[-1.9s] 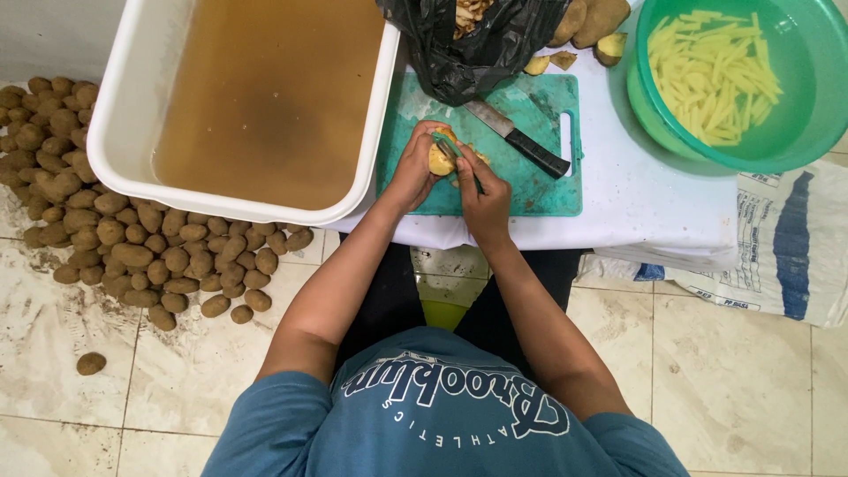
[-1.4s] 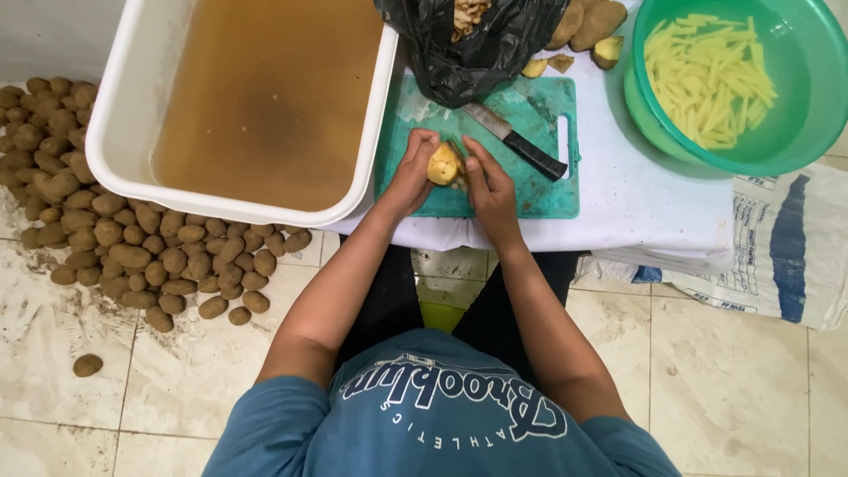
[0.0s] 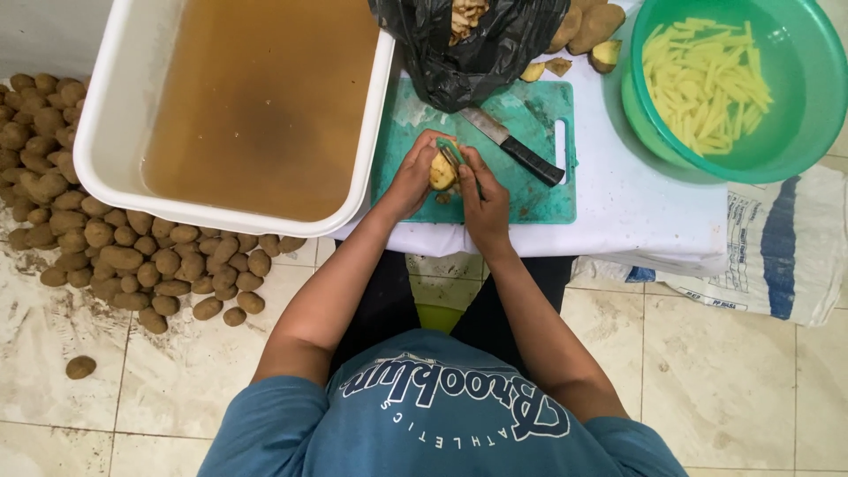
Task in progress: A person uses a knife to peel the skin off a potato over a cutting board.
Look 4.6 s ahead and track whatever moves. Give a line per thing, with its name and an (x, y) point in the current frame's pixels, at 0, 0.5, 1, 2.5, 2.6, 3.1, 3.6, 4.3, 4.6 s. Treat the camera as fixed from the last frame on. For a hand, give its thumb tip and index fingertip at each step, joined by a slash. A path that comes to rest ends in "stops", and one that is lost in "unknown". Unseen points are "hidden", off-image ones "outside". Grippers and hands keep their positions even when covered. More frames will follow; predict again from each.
partly peeled potato: (441, 170) (444, 172) (451, 173) (441, 161) (439, 158) stops
green vegetable peeler: (454, 158) (458, 157) (465, 158) (483, 148) (484, 154) (485, 150) (467, 162) (448, 171) (448, 172)
left hand: (436, 144)/(451, 138) (438, 146)/(449, 151) (444, 154)/(456, 147) (425, 137)/(448, 142) (427, 135)/(446, 137) (422, 134)/(432, 132) (425, 138)/(443, 127) (415, 133)/(441, 131) (417, 134)/(442, 132)
right hand: (466, 169)/(465, 145) (470, 166)/(466, 149) (479, 173)/(475, 147) (487, 158)/(477, 146) (475, 162)/(477, 147) (473, 171)/(487, 150) (472, 171)/(471, 155) (454, 175)/(457, 145) (453, 176)/(455, 146)

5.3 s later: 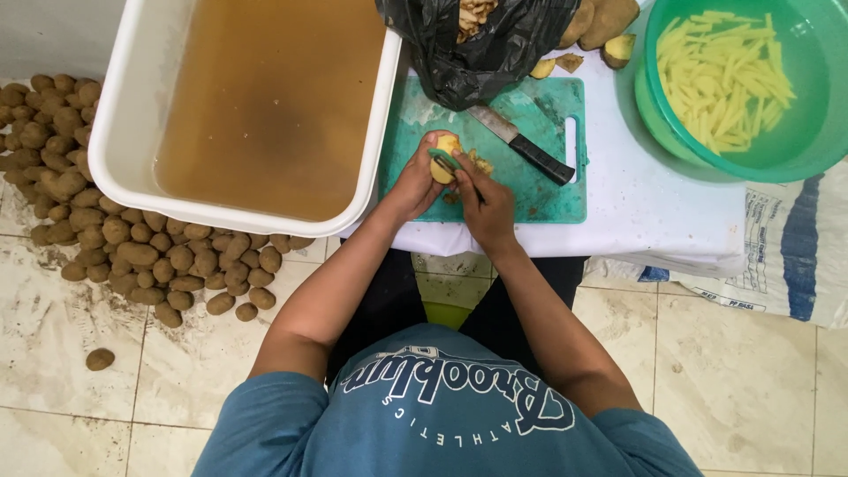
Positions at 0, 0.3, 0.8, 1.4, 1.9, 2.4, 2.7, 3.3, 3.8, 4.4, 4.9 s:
green vegetable peeler: (453, 167) (460, 161) (450, 174) (462, 154) (478, 163) (485, 163) (451, 173) (448, 167) (459, 158) (483, 161) (454, 173)
right hand: (462, 177)/(455, 154) (469, 168)/(467, 151) (457, 181)/(461, 148) (476, 165)/(469, 143) (468, 159)/(490, 133) (480, 163)/(484, 142) (456, 172)/(458, 150) (459, 174)/(451, 147) (468, 166)/(466, 149) (469, 166)/(487, 137) (462, 174)/(467, 140)

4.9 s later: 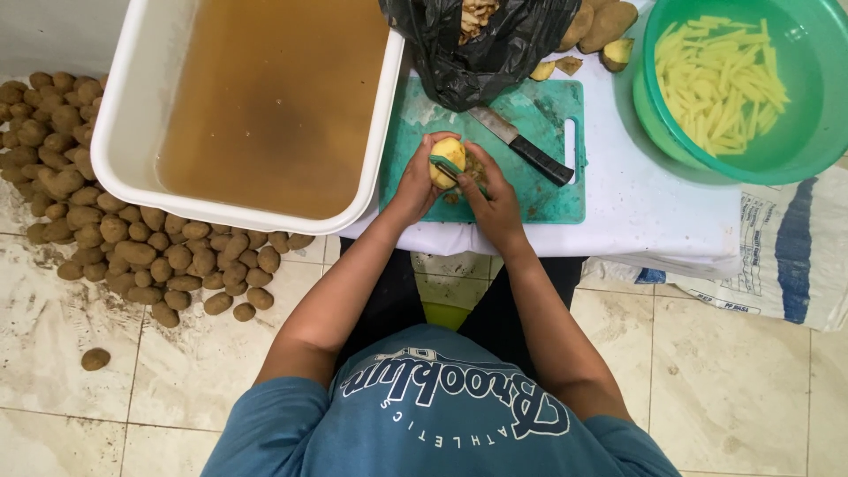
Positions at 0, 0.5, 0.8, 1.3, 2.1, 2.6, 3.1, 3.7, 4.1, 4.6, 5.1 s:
partly peeled potato: (447, 162) (449, 165) (450, 169) (453, 171) (455, 175) (460, 177) (451, 169) (443, 158) (453, 170) (453, 172) (457, 176)
green vegetable peeler: (456, 174) (460, 165) (463, 162) (466, 158) (467, 156) (473, 153) (480, 150) (473, 161) (459, 164) (458, 164) (469, 159)
left hand: (426, 136)/(455, 136) (432, 138)/(459, 136) (433, 143)/(459, 139) (442, 143)/(462, 139) (448, 146)/(468, 154) (452, 149)/(474, 155) (438, 141)/(462, 140) (425, 136)/(446, 131) (436, 147)/(465, 144) (439, 148)/(462, 145) (446, 152)/(463, 147)
right hand: (463, 174)/(469, 140) (468, 170)/(467, 149) (474, 167)/(468, 150) (477, 163)/(470, 152) (481, 163)/(477, 151) (483, 160)/(482, 149) (492, 158)/(484, 148) (483, 165)/(478, 148) (473, 172)/(468, 144) (471, 173)/(468, 147) (481, 167)/(476, 152)

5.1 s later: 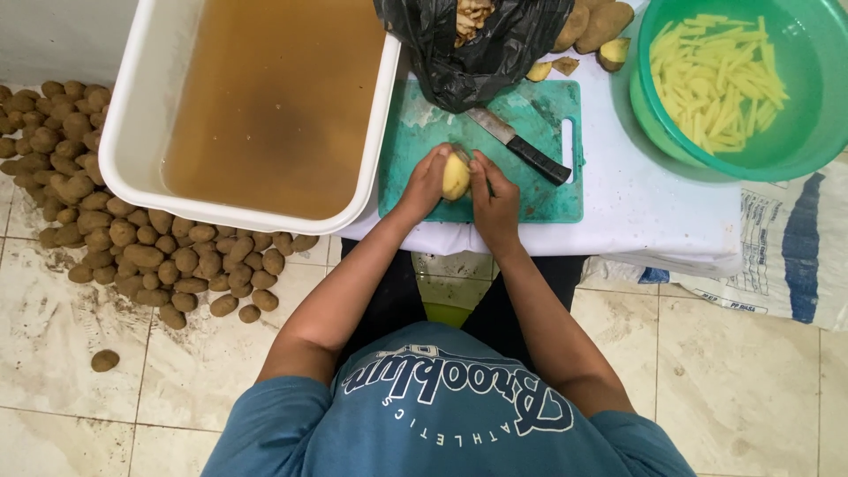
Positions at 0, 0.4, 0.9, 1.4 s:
partly peeled potato: (454, 176) (458, 177) (440, 164) (442, 158)
green vegetable peeler: (465, 159) (471, 149) (484, 159) (452, 170)
left hand: (444, 152)/(460, 147) (446, 151)/(469, 151) (421, 140)/(449, 138) (422, 139)/(435, 139)
right hand: (477, 166)/(472, 152) (486, 158)/(477, 150) (467, 165)/(482, 147) (458, 175)/(458, 148)

